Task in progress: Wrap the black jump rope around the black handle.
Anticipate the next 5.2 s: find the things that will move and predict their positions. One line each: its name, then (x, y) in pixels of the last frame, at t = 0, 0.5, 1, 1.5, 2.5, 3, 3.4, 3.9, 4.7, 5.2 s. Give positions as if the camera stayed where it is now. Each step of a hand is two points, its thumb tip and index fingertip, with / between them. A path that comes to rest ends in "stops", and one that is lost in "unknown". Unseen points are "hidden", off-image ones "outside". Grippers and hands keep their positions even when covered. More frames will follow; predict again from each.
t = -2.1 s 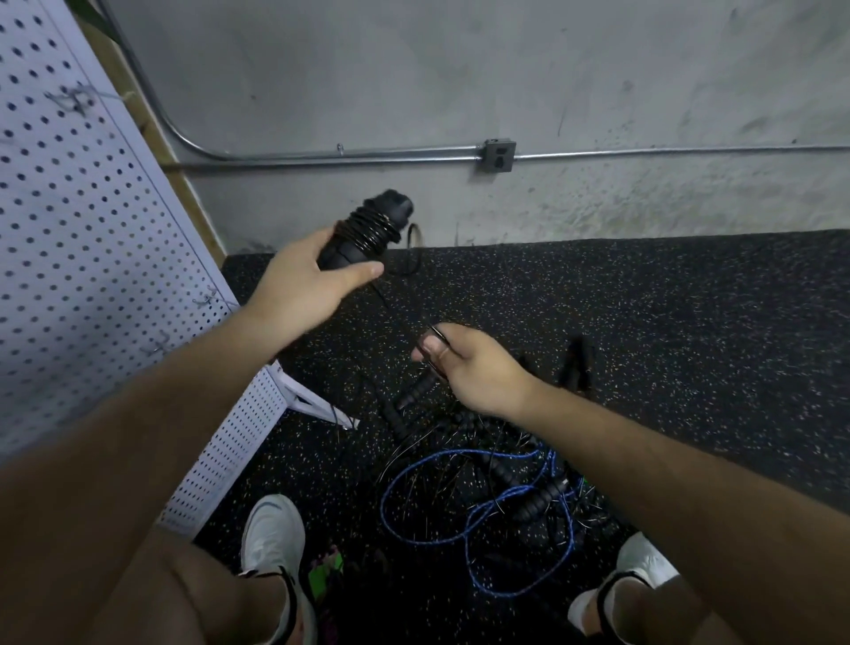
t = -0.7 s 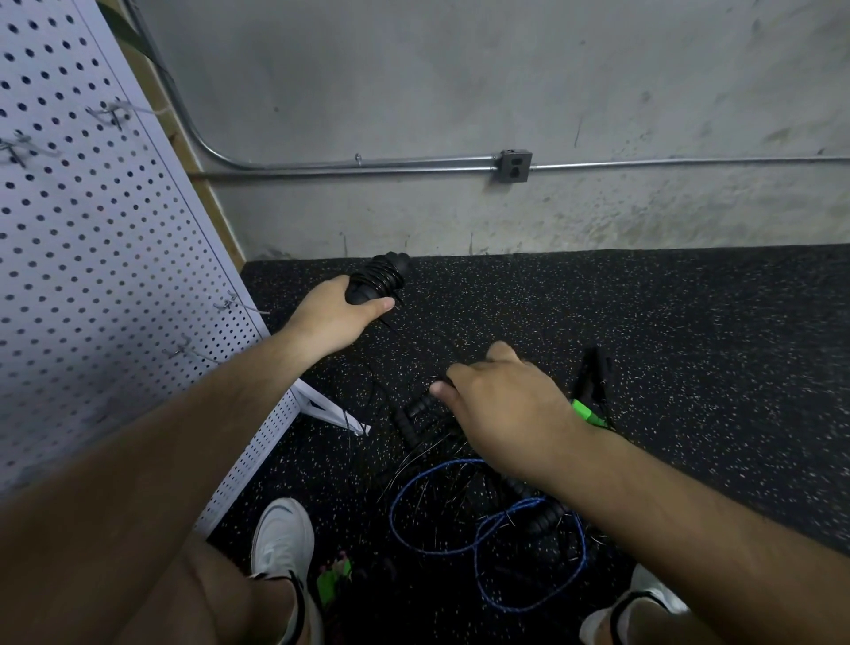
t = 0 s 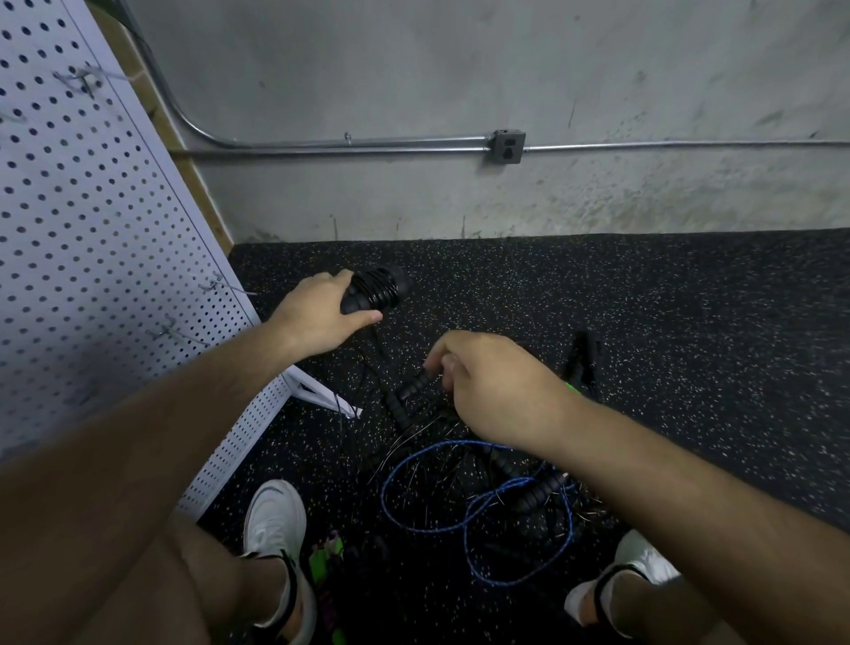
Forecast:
black jump rope with black handles: (372, 290) (461, 305) (428, 293) (429, 331) (391, 237) (411, 247) (433, 252) (423, 261) (433, 269) (421, 265)
left hand: (380, 314)/(354, 294) (460, 326)/(451, 319) (431, 323)/(415, 284) (428, 390)/(422, 298) (414, 263)/(383, 239) (411, 272)/(386, 218) (428, 284)/(434, 219) (425, 305)/(420, 210) (424, 320)/(436, 219) (428, 312)/(434, 228)
right hand: (456, 359)/(432, 366) (449, 335)/(436, 332) (400, 352)/(421, 390) (449, 325)/(455, 334) (421, 315)/(427, 260) (438, 294)/(414, 252) (428, 300)/(423, 256) (469, 287)/(457, 278) (451, 293)/(444, 287) (449, 292)/(427, 271)

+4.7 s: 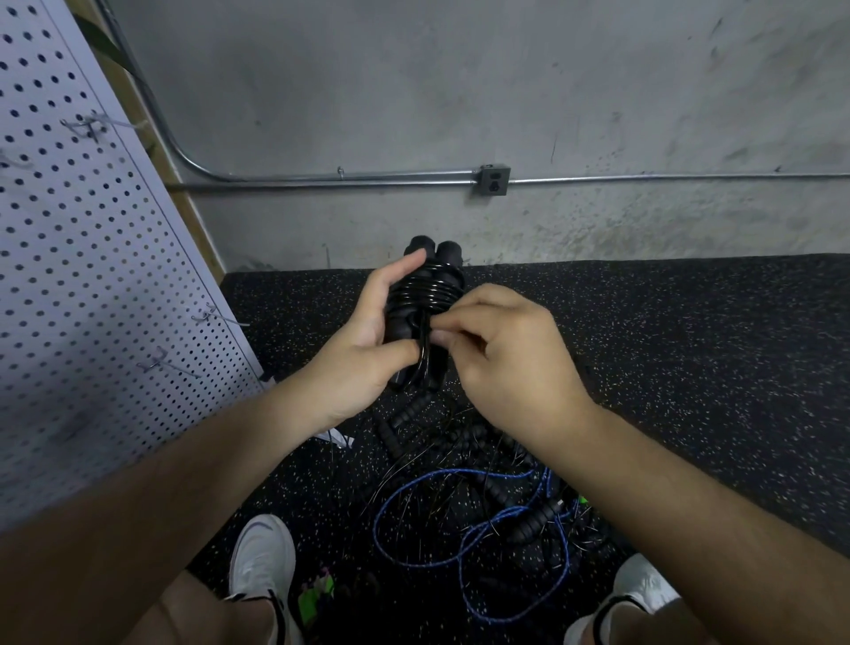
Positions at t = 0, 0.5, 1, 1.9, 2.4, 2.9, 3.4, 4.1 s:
black jump rope with black handles: (424, 303) (412, 299) (418, 321) (440, 377) (404, 366) (375, 365) (343, 357) (358, 532)
left hand: (416, 352)/(425, 256) (419, 345)/(424, 265) (430, 364)/(429, 292) (418, 339)/(428, 344) (373, 334)/(387, 328) (379, 398)/(369, 348) (339, 379)/(307, 314) (356, 544)/(329, 515)
right hand: (441, 327)/(434, 321) (439, 326)/(418, 306) (435, 330)/(427, 323) (453, 309)/(460, 304) (421, 331)/(427, 328) (366, 341)/(385, 333) (353, 379)/(345, 334) (367, 571)/(359, 528)

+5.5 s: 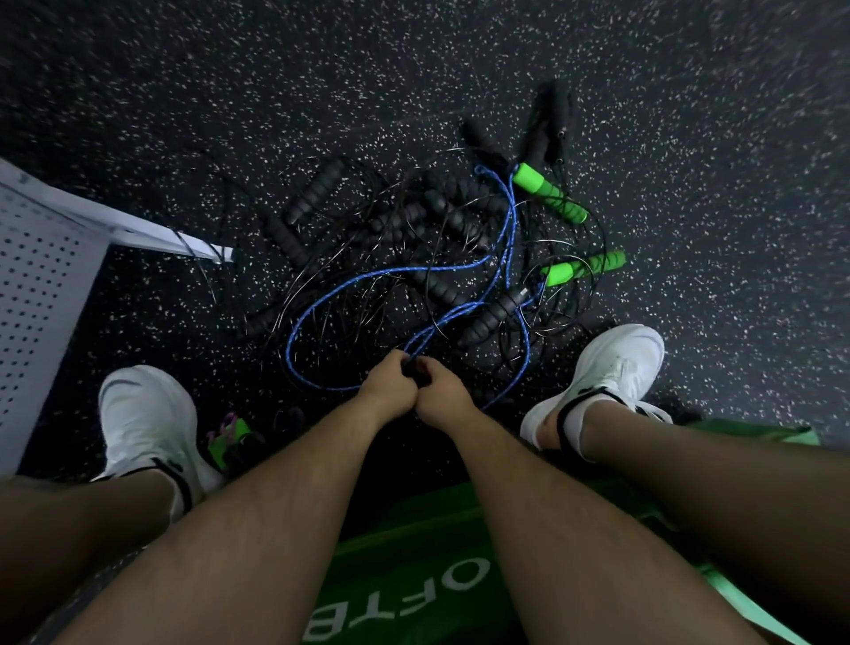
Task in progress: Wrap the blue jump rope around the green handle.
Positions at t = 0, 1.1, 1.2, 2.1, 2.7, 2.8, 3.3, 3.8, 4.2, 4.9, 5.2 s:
blue jump rope with green handles: (458, 306) (473, 330) (429, 324) hidden hidden hidden outside outside outside hidden hidden
left hand: (408, 381)/(410, 362) (340, 279)/(358, 291) (302, 225)/(326, 248) unknown
right hand: (416, 393)/(408, 368) (387, 296)/(383, 288) (395, 246)/(403, 258) outside outside outside unknown

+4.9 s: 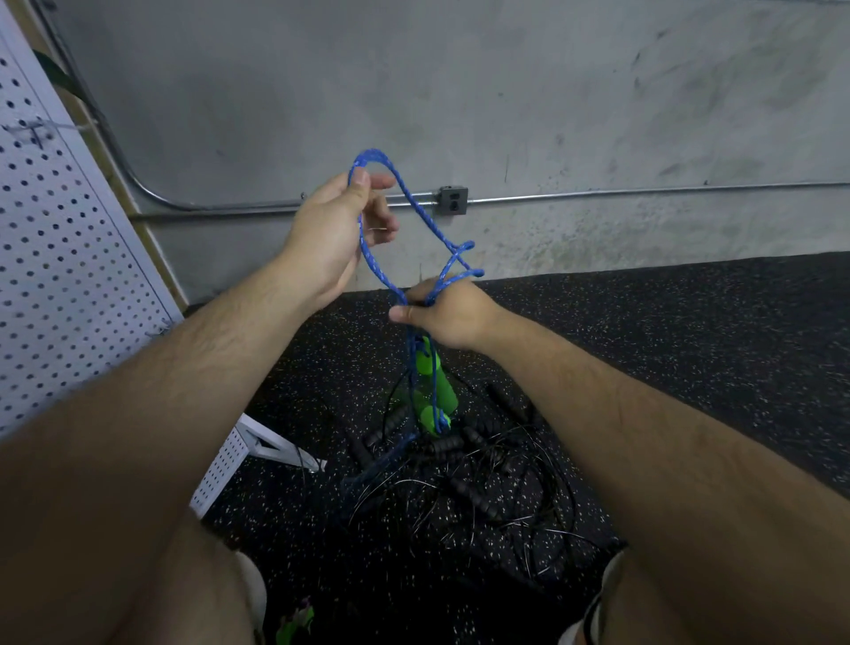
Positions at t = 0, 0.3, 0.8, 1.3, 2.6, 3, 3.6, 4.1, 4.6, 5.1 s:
blue jump rope with green handles: (425, 339) (456, 315) (462, 328) (462, 342) (401, 302) (386, 310) (362, 340) (338, 352) (372, 344) (350, 341)
left hand: (365, 176)/(394, 194) (436, 303)/(430, 287) (462, 335)/(456, 329) (419, 294)/(425, 293) (415, 230)/(400, 240) (391, 231)/(383, 222) (377, 297)/(382, 287) (353, 333)/(360, 315) (390, 264)/(378, 277) (360, 263)/(362, 263)
right hand: (394, 306)/(415, 323) (419, 223)/(419, 247) (429, 229)/(426, 245) (440, 267)/(464, 283) (411, 334)/(413, 296) (401, 310)/(416, 284) (397, 336)/(402, 278) (409, 265)/(401, 294) (403, 367)/(385, 353) (373, 331)/(380, 342)

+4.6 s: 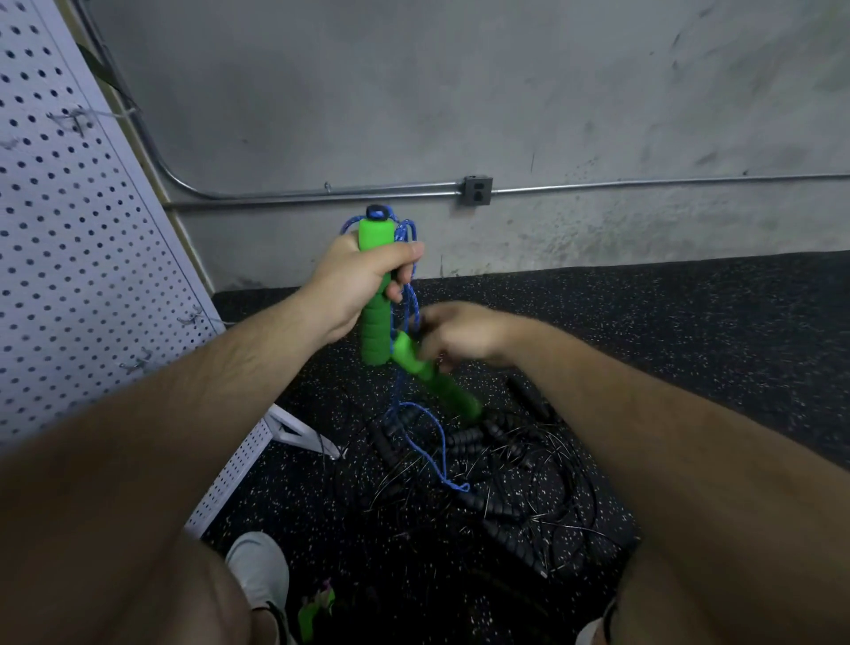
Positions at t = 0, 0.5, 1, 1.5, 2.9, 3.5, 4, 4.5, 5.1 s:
blue jump rope with green handles: (398, 335) (377, 331) (400, 321) (394, 312) (392, 305) (373, 343) (394, 420) (410, 405) (395, 403)
left hand: (418, 254)/(407, 268) (389, 253)/(390, 253) (422, 314)/(412, 302) (412, 248)/(401, 241) (390, 237)/(377, 236) (364, 294)/(358, 293) (466, 310)/(467, 278) (428, 208)/(431, 239) (356, 222)/(427, 283)
right hand: (428, 358)/(410, 344) (399, 321)/(406, 333) (429, 181)/(424, 201) (425, 330)/(429, 312) (474, 208)/(466, 233) (472, 196)/(458, 214) (427, 177)/(412, 192) (429, 358)/(417, 321) (417, 225)/(412, 248)

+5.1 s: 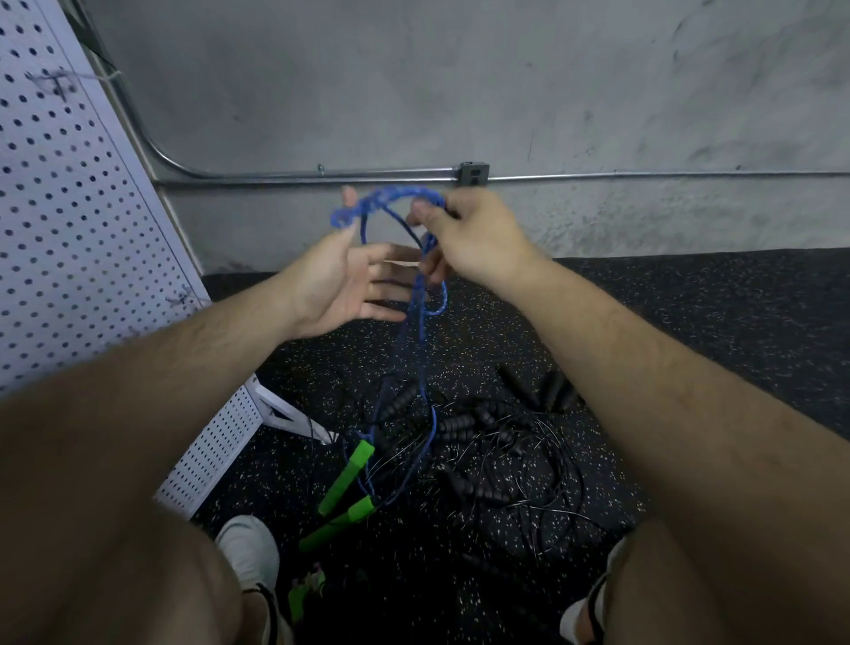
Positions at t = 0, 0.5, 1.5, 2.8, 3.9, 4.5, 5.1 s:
blue jump rope with green handles: (392, 386) (375, 371) (387, 390) (408, 359) (423, 372) (437, 373) (401, 353)
left hand: (355, 199)/(426, 265) (400, 231)/(414, 253) (398, 320)/(423, 321) (405, 330)/(406, 335) (399, 360)/(399, 365) (383, 233)/(390, 241) (366, 120)/(376, 128)
right hand: (417, 204)/(411, 228) (423, 291)/(423, 271) (413, 210)/(410, 243) (441, 211)/(431, 230) (461, 208)/(449, 230) (438, 257)/(449, 278) (374, 314)/(389, 312)

